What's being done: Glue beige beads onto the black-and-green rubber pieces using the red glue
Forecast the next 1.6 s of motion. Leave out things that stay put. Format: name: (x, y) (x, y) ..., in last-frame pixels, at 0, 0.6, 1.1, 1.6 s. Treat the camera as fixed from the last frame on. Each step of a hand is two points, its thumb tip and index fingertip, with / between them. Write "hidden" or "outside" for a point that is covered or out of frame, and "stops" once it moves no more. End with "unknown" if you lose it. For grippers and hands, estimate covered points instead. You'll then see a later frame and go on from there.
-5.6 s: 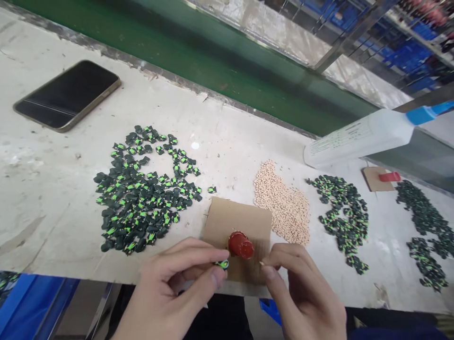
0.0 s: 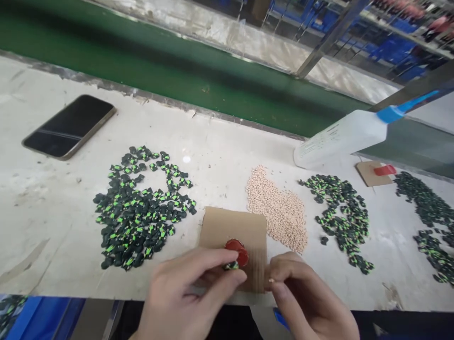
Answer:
black-and-green rubber piece: (232, 265) (209, 255) (249, 284) (257, 292)
small beige bead: (271, 280) (247, 265) (269, 282) (266, 290)
left hand: (235, 268)/(245, 263) (204, 261)/(217, 254) (243, 285)/(248, 279) (248, 289)/(257, 290)
right hand: (271, 275)/(272, 289) (254, 268)/(244, 270) (268, 279)/(269, 287) (264, 286)/(265, 296)

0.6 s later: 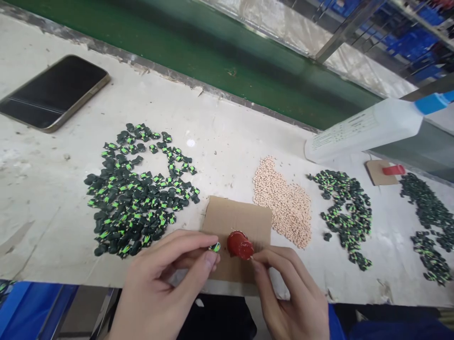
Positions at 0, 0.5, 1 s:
black-and-green rubber piece: (215, 247) (258, 280) (265, 288)
small beige bead: (252, 258) (279, 279) (279, 290)
left hand: (208, 253)/(226, 248) (251, 280)/(258, 276) (256, 285)/(266, 287)
right hand: (258, 261)/(249, 263) (278, 275)/(279, 284) (278, 285)/(278, 296)

